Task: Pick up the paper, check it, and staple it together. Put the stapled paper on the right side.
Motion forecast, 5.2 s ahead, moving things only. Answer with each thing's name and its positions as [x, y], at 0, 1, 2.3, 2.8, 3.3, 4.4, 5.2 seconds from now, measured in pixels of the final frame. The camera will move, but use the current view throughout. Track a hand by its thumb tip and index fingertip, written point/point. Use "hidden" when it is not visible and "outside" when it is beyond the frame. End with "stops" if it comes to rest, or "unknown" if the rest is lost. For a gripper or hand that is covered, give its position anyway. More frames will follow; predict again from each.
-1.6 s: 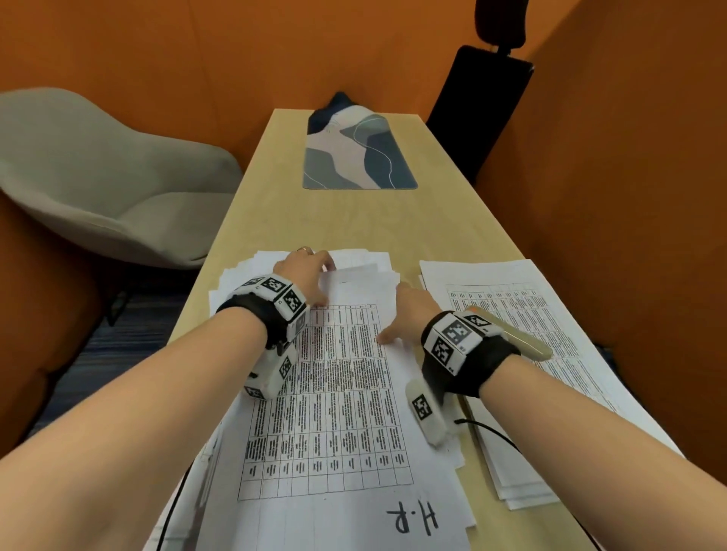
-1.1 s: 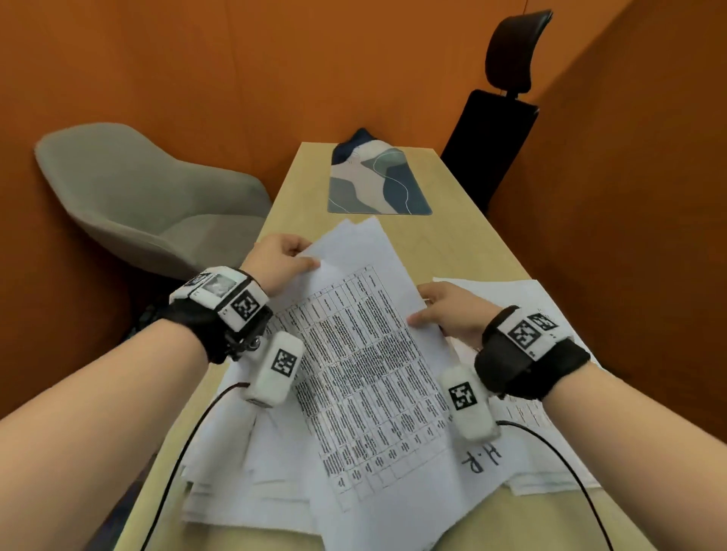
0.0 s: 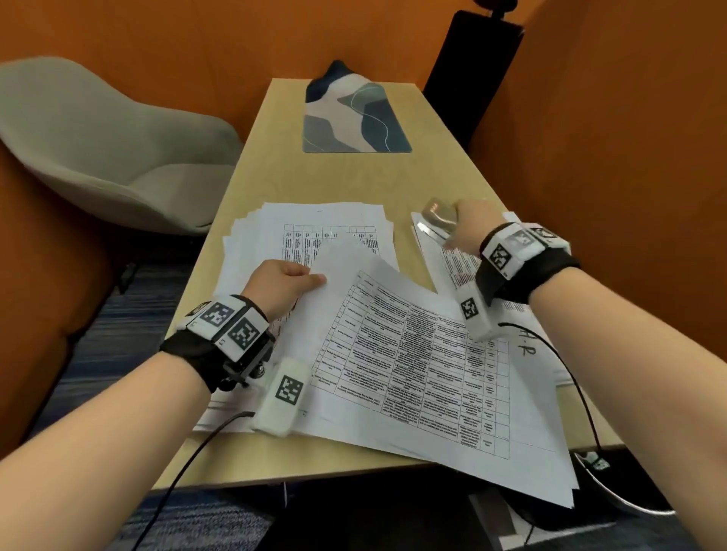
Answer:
beige stapler: [441, 219] [336, 283] [478, 284] hidden hidden [495, 290] [495, 290]
printed paper set marked H.R: [415, 364] [390, 399] [407, 387] hidden hidden [402, 391] [402, 378]
left hand: [326, 276]/[319, 280] [315, 292]/[322, 300] [305, 323]/[310, 300] unknown
right hand: [443, 236]/[453, 223] [312, 297]/[344, 285] [432, 288]/[459, 299] unknown

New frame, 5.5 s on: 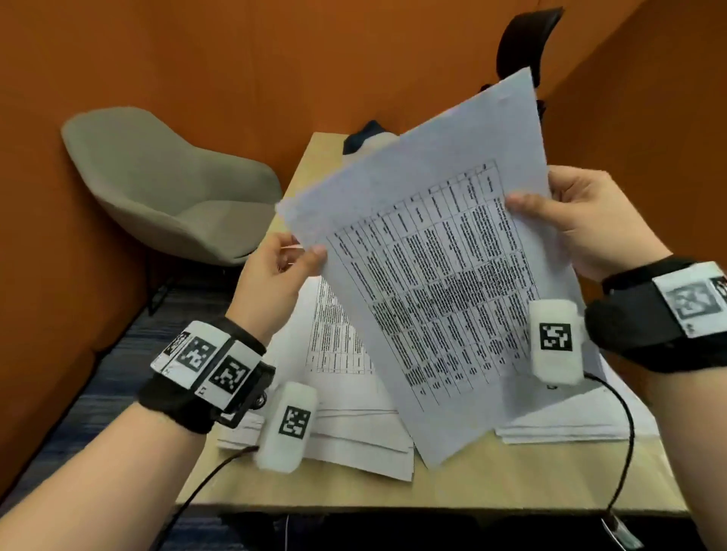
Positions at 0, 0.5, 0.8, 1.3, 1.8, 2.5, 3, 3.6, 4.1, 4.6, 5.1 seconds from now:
beige stapler: [525, 336] [525, 336] [525, 336] [525, 336] [525, 336] [480, 330] [462, 199] [423, 218] [477, 320] [575, 290] [555, 310]
printed paper set marked H.R: [437, 278] [394, 223] [385, 226] [391, 226] [429, 365] [423, 404] [434, 411] [434, 417] [424, 375] [500, 301] [519, 332]
left hand: [323, 243]/[320, 241] [328, 122]/[317, 108] [314, 108]/[304, 91] [330, 131]/[321, 115] [375, 248]/[344, 192] [382, 285]/[374, 292] [390, 289]/[381, 301] [400, 289]/[384, 299] [390, 250]/[378, 240] [441, 287]/[402, 243] [479, 329]/[480, 328]
right hand: [510, 201]/[497, 185] [483, 153]/[473, 125] [447, 139]/[472, 33] [481, 128]/[496, 86] [431, 236]/[424, 197] [485, 342]/[495, 321] [423, 217]/[451, 183] [393, 215]/[405, 220] [437, 321]/[451, 322] [547, 261]/[552, 271] [529, 298]/[550, 311]

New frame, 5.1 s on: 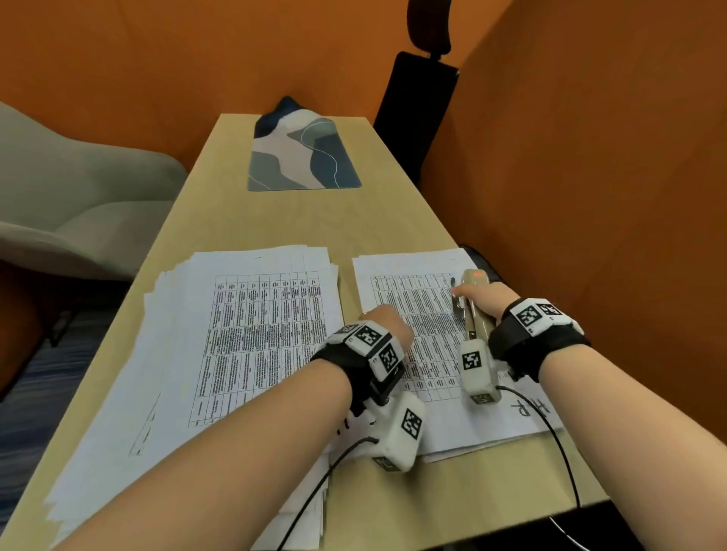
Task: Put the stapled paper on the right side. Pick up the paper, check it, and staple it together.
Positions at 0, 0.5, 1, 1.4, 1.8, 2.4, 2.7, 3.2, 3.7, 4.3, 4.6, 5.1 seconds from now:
beige stapler: [475, 301] [450, 283] [433, 315] [433, 315] [433, 315] [433, 315] [433, 315] [395, 314] [375, 285] [259, 349] [250, 356] [235, 366]
printed paper set marked H.R: [267, 341] [267, 341] [267, 341] [240, 349] [239, 347] [221, 325] [261, 373] [341, 453] [337, 451] [302, 499] [301, 506] [297, 512]
left hand: [399, 332]/[397, 334] [355, 297]/[335, 278] [201, 320]/[188, 323] [202, 316]/[180, 313] [207, 296]/[192, 286] [184, 279]/[181, 259] [172, 262]/[120, 199] [251, 344]/[249, 348] [253, 337]/[246, 350] [248, 343]/[248, 353] [245, 351]/[248, 357] [236, 357]/[219, 364]
right hand: [451, 288]/[474, 297] [429, 278]/[448, 284] [342, 297]/[359, 296] [317, 316]/[337, 305] [326, 308]/[336, 301] [324, 271]/[320, 256] [348, 265]/[339, 248] [387, 293]/[382, 288] [383, 302]/[389, 284] [257, 370]/[280, 342] [246, 369]/[274, 352] [226, 363]/[266, 339]

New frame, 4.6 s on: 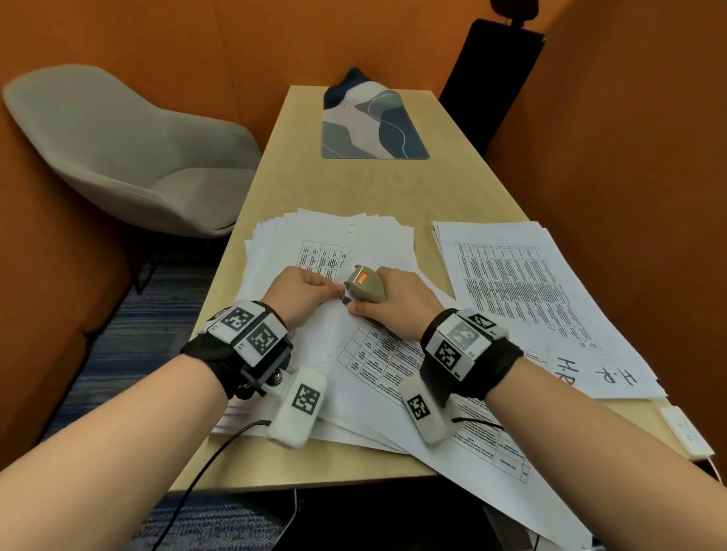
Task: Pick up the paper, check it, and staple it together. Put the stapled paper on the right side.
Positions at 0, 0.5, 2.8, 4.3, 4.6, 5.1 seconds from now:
beige stapler: [365, 285] [363, 287] outside [596, 297] stops
printed paper set marked H.R: [437, 386] [437, 386] [394, 361] [451, 372] [448, 368] [429, 348]
left hand: [344, 290]/[346, 295] [336, 294]/[326, 296] [297, 313]/[285, 291] [361, 299]/[371, 272] [357, 300]/[365, 256] [355, 271]/[354, 232]
right hand: [346, 304]/[368, 293] [336, 294]/[365, 279] [705, 321]/outside [413, 267]/[411, 241] [415, 263]/[429, 256] [420, 289]/[434, 280]

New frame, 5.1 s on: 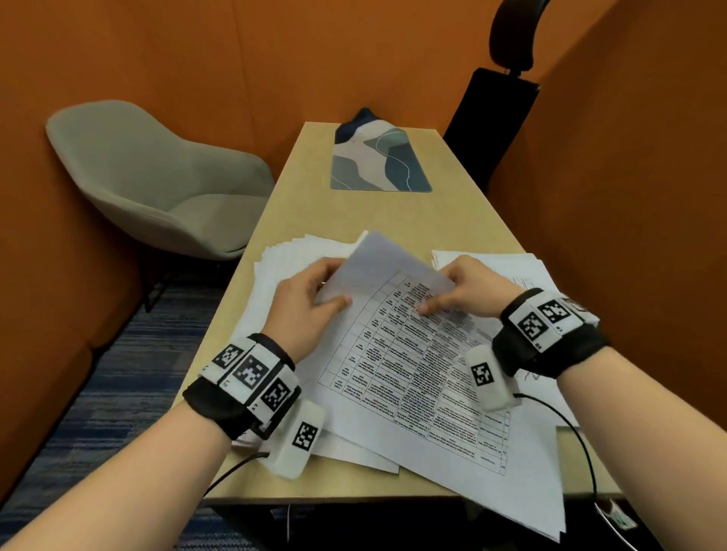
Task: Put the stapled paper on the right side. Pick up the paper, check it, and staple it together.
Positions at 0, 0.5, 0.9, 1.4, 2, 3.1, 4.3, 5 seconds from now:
beige stapler: [541, 316] [541, 316] [541, 316] [541, 316] [541, 316] [500, 195] [574, 191] [578, 286]
printed paper set marked H.R: [420, 369] [415, 151] [365, 194] [365, 171] [387, 295] [387, 356] [395, 345] [509, 308]
left hand: [353, 294]/[353, 258] [322, 132]/[313, 116] [302, 137]/[272, 121] [291, 125]/[285, 104] [325, 230]/[325, 221] [336, 290]/[333, 278] [341, 278]/[342, 264] [447, 294]/[444, 287]
right hand: [414, 312]/[427, 305] [471, 133]/[468, 123] [428, 148]/[445, 95] [452, 97]/[462, 51] [451, 169]/[437, 126] [464, 204]/[479, 185] [572, 154]/[560, 166] [542, 258]/[547, 272]

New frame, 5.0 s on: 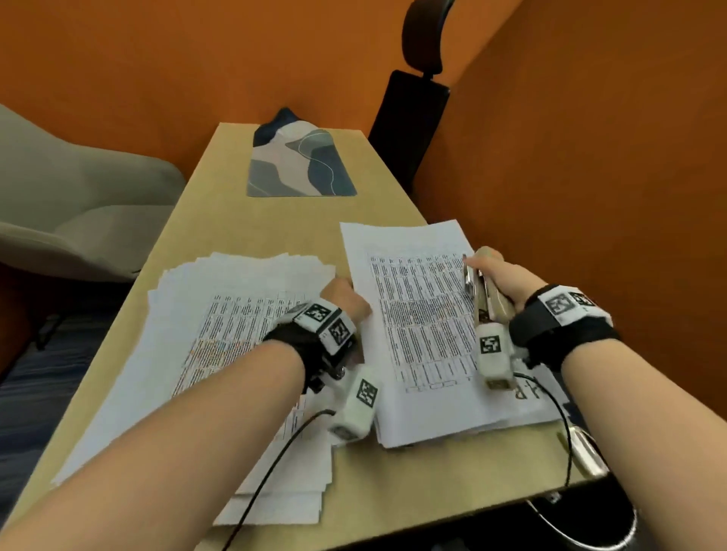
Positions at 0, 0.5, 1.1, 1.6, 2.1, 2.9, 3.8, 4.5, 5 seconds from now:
beige stapler: [488, 290] [476, 310] [408, 310] [431, 310] [431, 310] hidden [337, 308] [283, 337] [279, 335]
printed paper set marked H.R: [423, 322] [437, 337] [428, 326] stops
printed paper set with table: [233, 347] [233, 347] [233, 347] [233, 347] [232, 341] [328, 420] [341, 426] [316, 452] [313, 455]
left hand: [367, 308]/[365, 299] [397, 318]/[381, 303] [301, 304]/[306, 307] [218, 325]/[202, 321] [213, 292]/[202, 287] [244, 304]/[237, 295] [264, 341]/[262, 344] stops
right hand: [455, 262]/[462, 275] [451, 291]/[475, 297] [410, 307]/[416, 307] [297, 317]/[320, 304] [304, 300]/[344, 261] [374, 302]/[364, 289] [319, 330]/[332, 306] [263, 359]/[292, 344] [253, 351]/[288, 334]

